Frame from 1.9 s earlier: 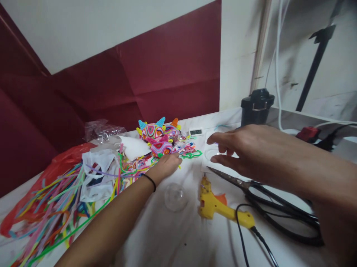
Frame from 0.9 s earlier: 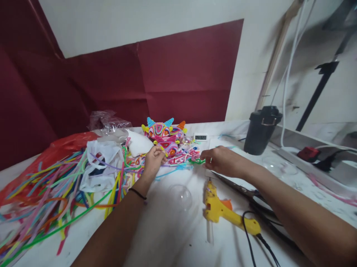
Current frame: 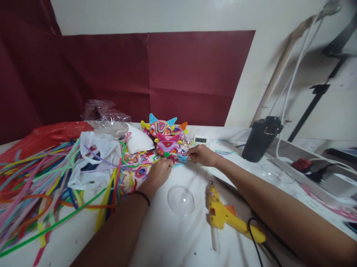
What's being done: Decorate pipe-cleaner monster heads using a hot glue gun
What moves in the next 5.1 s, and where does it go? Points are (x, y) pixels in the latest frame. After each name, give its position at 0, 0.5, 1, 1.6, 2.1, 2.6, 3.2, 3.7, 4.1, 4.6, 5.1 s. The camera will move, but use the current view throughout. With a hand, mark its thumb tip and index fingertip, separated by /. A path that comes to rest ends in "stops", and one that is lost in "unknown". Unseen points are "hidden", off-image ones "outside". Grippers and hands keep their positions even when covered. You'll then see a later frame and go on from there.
light blue pipe-cleaner horn piece: (182, 158) (185, 148) (179, 147) (177, 146) (175, 148) (175, 151) (181, 148) (187, 144) (190, 146) stops
short mint green pipe cleaner: hidden (191, 166) (182, 164) (172, 168) (175, 174) (176, 175) (179, 174) (179, 173) (178, 172) (181, 172) (183, 175)
left hand: (169, 168)/(174, 169) (175, 157)/(176, 155) (177, 153)/(175, 154) (173, 151)/(172, 150) (176, 152)/(172, 152) (178, 155)/(178, 154) (180, 155)/(179, 151) (180, 157)/(179, 152) (177, 155)/(180, 155) (183, 154)/(184, 157) (188, 153)/(189, 159)
right hand: (185, 159)/(188, 160) (189, 147)/(192, 147) (185, 148)/(188, 148) (183, 150)/(185, 151) (181, 152)/(183, 154) (182, 157)/(187, 160) (187, 151)/(191, 154) (193, 146)/(195, 148) (196, 144)/(196, 150) (189, 158)/(186, 142) (191, 153)/(189, 156)

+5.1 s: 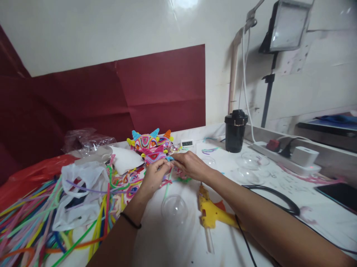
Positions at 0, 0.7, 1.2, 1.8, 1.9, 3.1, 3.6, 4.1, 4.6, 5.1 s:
light blue pipe-cleaner horn piece: (170, 159) (175, 155) (175, 155) (181, 150) (181, 150) hidden hidden hidden hidden hidden
pink pipe cleaner: hidden hidden (161, 182) (167, 185) (167, 182) (168, 159) (170, 158) (170, 158) (168, 163) (173, 156)
small pink and purple pipe-cleaner coil: hidden hidden (167, 189) hidden hidden (173, 160) (176, 160) hidden hidden hidden
short mint green pipe cleaner: (167, 186) (167, 184) (169, 177) (166, 182) (165, 183) (159, 190) stops
left hand: (170, 163)/(172, 169) (160, 160)/(162, 163) (157, 157)/(159, 162) (163, 187)/(165, 187) (160, 176)/(160, 180) (169, 165)/(167, 162) (169, 161)/(168, 159) (169, 162)/(168, 166) (168, 162)/(168, 165) (166, 162)/(169, 163)
right hand: (174, 162)/(173, 165) (181, 156)/(183, 160) (181, 155)/(183, 159) (186, 153)/(189, 158) (185, 153)/(188, 158) (170, 160)/(170, 162) (173, 161)/(174, 163) (171, 156)/(175, 157) (172, 165)/(173, 170) (178, 159)/(181, 163)

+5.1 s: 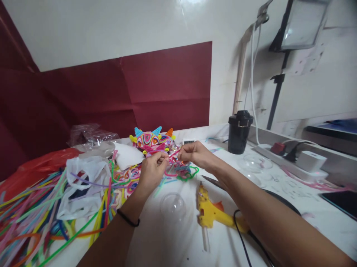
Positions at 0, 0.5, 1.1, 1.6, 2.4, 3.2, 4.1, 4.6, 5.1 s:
pink pipe cleaner: (173, 154) (172, 154) (159, 149) (163, 164) (173, 160) (169, 159) (164, 175) (168, 171) (167, 171)
left hand: (167, 160)/(170, 161) (162, 157)/(165, 159) (145, 149)/(148, 151) (163, 155)/(163, 159) (172, 159)/(170, 161) (168, 157)/(168, 158) (169, 157)/(168, 164) (172, 158)/(171, 163) (171, 160)/(169, 166)
right hand: (179, 157)/(182, 161) (181, 157)/(183, 161) (185, 147)/(189, 151) (181, 170)/(178, 168) (173, 157)/(178, 160) (171, 159)/(172, 162) (176, 155)/(173, 155) (175, 156)/(170, 155) (183, 152)/(180, 155)

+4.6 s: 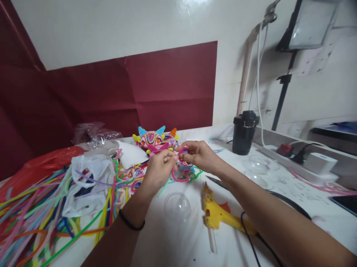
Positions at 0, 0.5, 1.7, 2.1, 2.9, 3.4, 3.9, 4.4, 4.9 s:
pink pipe cleaner: (175, 171) (173, 170) (180, 160) (185, 149) (178, 152) (176, 156) (174, 159) (178, 157) (186, 158)
left hand: (178, 157)/(177, 162) (177, 160)/(175, 165) (181, 159)/(181, 166) (180, 158)/(178, 165) (171, 156)/(169, 165) (167, 155)/(166, 161) (163, 156)/(164, 161) (175, 157)/(176, 158) (178, 158)/(177, 161)
right hand: (180, 155)/(176, 154) (189, 151)/(186, 155) (184, 152)/(187, 156) (195, 139)/(197, 144) (186, 152)/(183, 153) (184, 156)/(185, 158) (183, 161)/(184, 165) (181, 158)/(180, 158) (183, 159)/(180, 159)

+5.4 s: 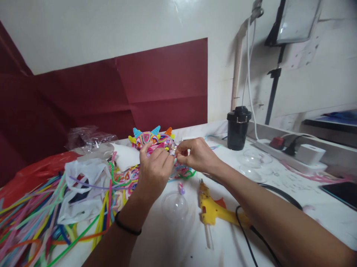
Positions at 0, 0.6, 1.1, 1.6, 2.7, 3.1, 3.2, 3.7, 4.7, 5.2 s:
pink pipe cleaner: (174, 154) (179, 149) (178, 146) (175, 150) (176, 150) (170, 154) (170, 154) (170, 157) (171, 153) (170, 153)
left hand: (172, 158)/(171, 165) (163, 153)/(164, 154) (162, 154)/(165, 156) (158, 155)/(160, 156) (165, 156)/(167, 152) (168, 156)/(171, 158) (168, 156)/(171, 157) (171, 156)/(172, 158) (169, 154)/(170, 155) (169, 155)/(173, 156)
right hand: (181, 156)/(178, 158) (191, 141)/(186, 146) (186, 148)/(186, 150) (188, 153)/(188, 153) (188, 146)/(184, 148) (175, 155)/(173, 155) (175, 154)/(174, 154) (173, 156)/(174, 158) (175, 152)/(174, 157) (171, 152)/(171, 157)

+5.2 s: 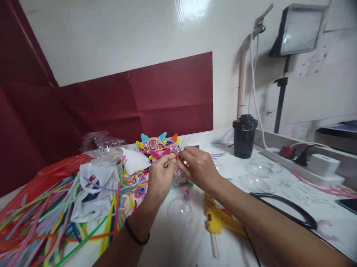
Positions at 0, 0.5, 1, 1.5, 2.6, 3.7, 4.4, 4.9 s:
left hand: (176, 160)/(179, 161) (172, 162)/(179, 158) (173, 157)/(174, 156) (175, 159)/(175, 162) (177, 160)/(176, 164) (178, 163)/(180, 162) (174, 163)/(179, 165) (166, 167)/(170, 172)
right hand: (178, 157)/(177, 162) (187, 151)/(186, 157) (187, 154)/(182, 154) (179, 157)/(177, 160) (192, 148)/(190, 151) (182, 158)/(186, 163) (188, 149)/(191, 150) unknown

